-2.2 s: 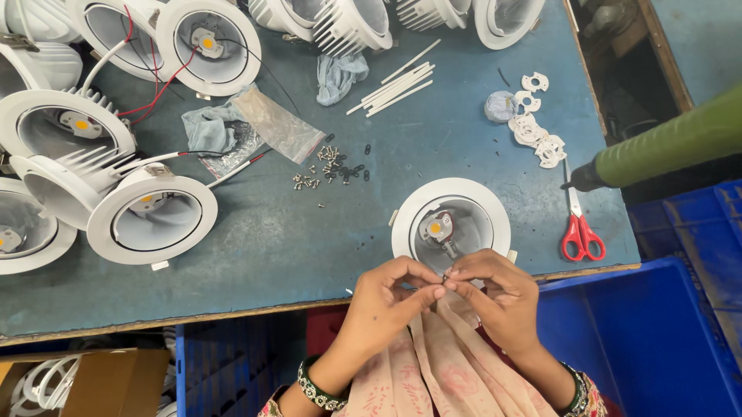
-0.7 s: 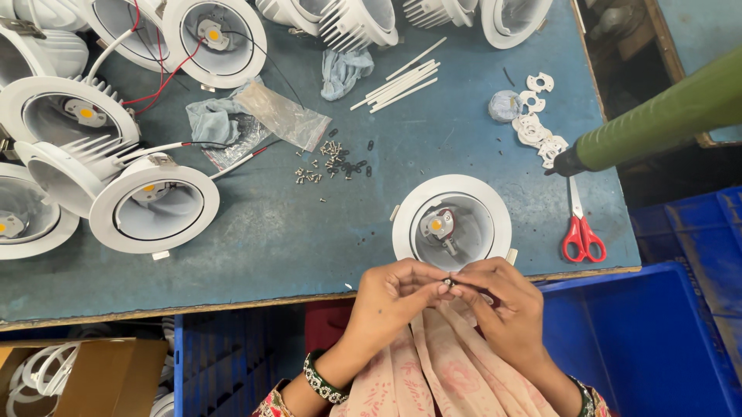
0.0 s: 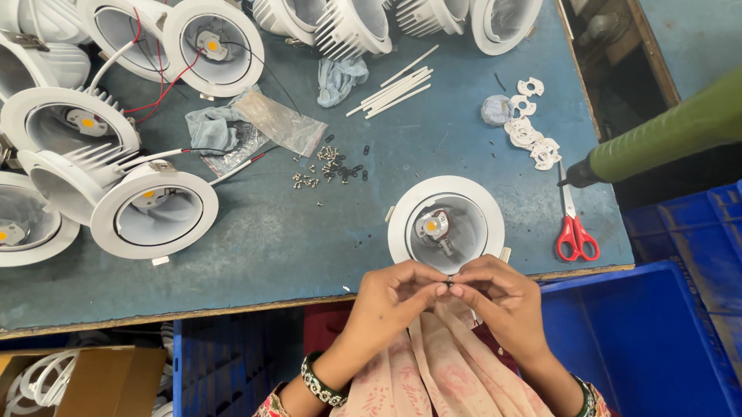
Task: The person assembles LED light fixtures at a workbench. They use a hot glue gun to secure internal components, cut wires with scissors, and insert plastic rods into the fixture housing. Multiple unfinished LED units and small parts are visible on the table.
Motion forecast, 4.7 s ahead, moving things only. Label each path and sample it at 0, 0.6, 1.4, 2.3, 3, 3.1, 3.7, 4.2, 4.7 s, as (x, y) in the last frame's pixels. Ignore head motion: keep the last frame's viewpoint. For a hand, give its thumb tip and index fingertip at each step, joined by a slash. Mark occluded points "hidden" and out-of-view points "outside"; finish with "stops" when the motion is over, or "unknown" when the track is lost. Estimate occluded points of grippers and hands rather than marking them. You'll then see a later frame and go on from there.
green electric screwdriver: (663, 139) (663, 139) (663, 185) (585, 278) (577, 275) (575, 275) (573, 279) (555, 294) (560, 288)
left hand: (441, 288)/(445, 282) (451, 275)/(452, 264) (440, 251)/(442, 248) (440, 243)/(444, 243) (442, 240)/(447, 239) (443, 239)/(448, 240) (447, 237)/(449, 238) stops
right hand: (458, 292)/(456, 281) (468, 274)/(469, 268) outside/(701, 128) (630, 299)/(571, 230) (623, 292)/(564, 225) (623, 291)/(563, 223) (624, 293)/(561, 220) (607, 312)/(550, 231) (605, 299)/(547, 226)

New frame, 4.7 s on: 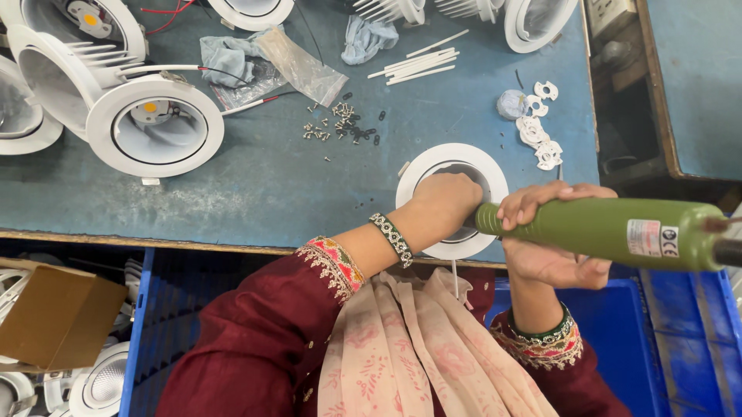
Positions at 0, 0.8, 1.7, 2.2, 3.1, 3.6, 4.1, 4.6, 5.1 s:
white LED downlight housing: (452, 202) (452, 202) (452, 202) (452, 202) (467, 208) (461, 202) stops
green electric screwdriver: (597, 229) (679, 220) (692, 216) (680, 216) (647, 220) (615, 230) (604, 227) (602, 224) (611, 230)
left hand: (455, 207)/(458, 208) (445, 220)/(447, 211) (444, 223)/(447, 217) (451, 216)/(450, 217) (447, 254)/(457, 226) (430, 232)/(435, 227) (429, 231)/(430, 227) (436, 228)/(436, 224) (432, 227)/(436, 221)
right hand: (614, 268)/(567, 199) (700, 260)/(633, 193) (716, 262)/(632, 191) (699, 261)/(624, 189) (670, 261)/(609, 195) (653, 271)/(590, 208) (639, 265)/(580, 202) (636, 266)/(577, 201) (650, 274)/(590, 203)

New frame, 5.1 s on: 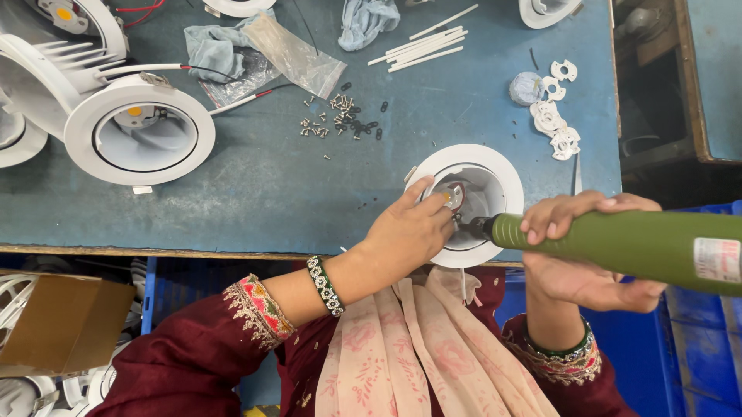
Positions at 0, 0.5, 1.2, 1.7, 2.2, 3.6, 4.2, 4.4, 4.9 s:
white LED downlight housing: (466, 205) (467, 204) (468, 204) (467, 203) (463, 202) (465, 201) (464, 198) (462, 196) (460, 191)
green electric screwdriver: (632, 244) (628, 239) (617, 248) (609, 245) (576, 285) (626, 250) (612, 249) (601, 254) (590, 249)
left hand: (435, 233)/(439, 226) (436, 234)/(440, 227) (430, 238)/(430, 235) (430, 238)/(428, 234) (432, 238)/(429, 238) (435, 236)/(431, 240) (435, 233)/(428, 238) stops
right hand: (675, 296)/(609, 212) (668, 288)/(600, 210) (650, 296)/(590, 210) (643, 292)/(583, 209) (587, 334)/(557, 247) (657, 302)/(603, 213) (587, 274)/(594, 217) (552, 237)/(582, 219) (536, 219)/(570, 215)

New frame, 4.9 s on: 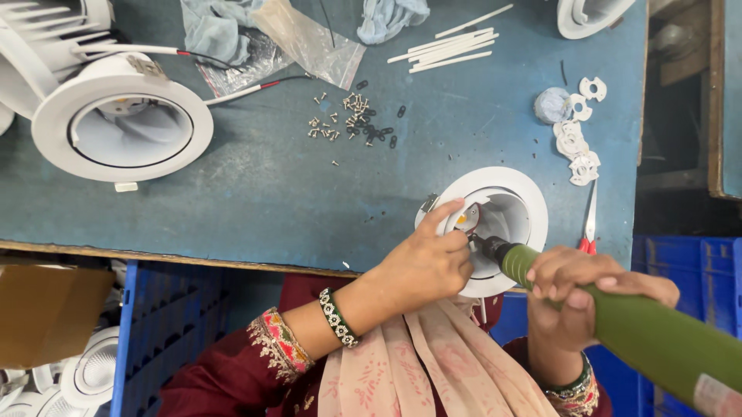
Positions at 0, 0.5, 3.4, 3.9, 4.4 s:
white LED downlight housing: (487, 231) (494, 254) outside outside outside
green electric screwdriver: (635, 327) (714, 258) hidden hidden hidden
left hand: (454, 270)/(448, 271) (459, 283)/(455, 287) outside outside outside
right hand: (575, 281)/(614, 282) outside unknown

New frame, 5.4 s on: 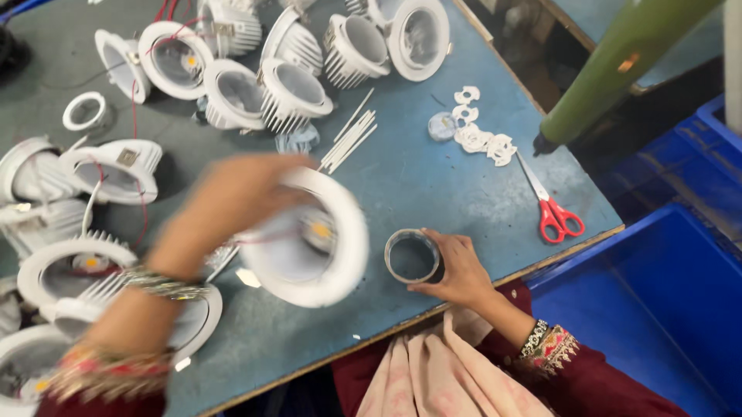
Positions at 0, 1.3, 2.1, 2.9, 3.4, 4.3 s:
white LED downlight housing with loose wires: (304, 237) (407, 262) (399, 258) (386, 267) stops
left hand: (302, 200)/(308, 173) (387, 331)/(337, 238) (444, 315)/(460, 292) (437, 293)/(442, 278) (399, 274)/(405, 266) (398, 273)/(398, 268)
right hand: (414, 289)/(427, 229) (424, 299)/(443, 238) (426, 299)/(432, 253) (460, 303)/(467, 264) (430, 268)/(425, 258) (440, 271)/(442, 241)

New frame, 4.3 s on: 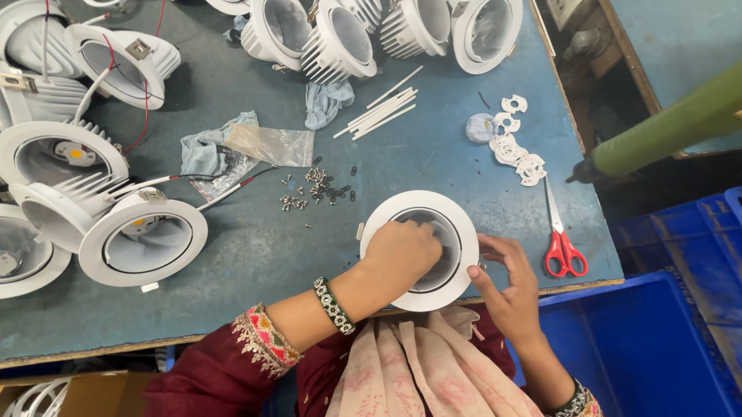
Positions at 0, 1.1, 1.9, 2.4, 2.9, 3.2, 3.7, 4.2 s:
left hand: (420, 256)/(421, 251) (429, 268)/(431, 260) (436, 267)/(435, 259) (437, 268)/(438, 258) (430, 256)/(435, 245) (425, 254)/(425, 247) (424, 259)/(425, 254) (429, 256)/(430, 248)
right hand: (469, 267)/(480, 238) (463, 275)/(468, 250) (465, 275)/(468, 254) stops

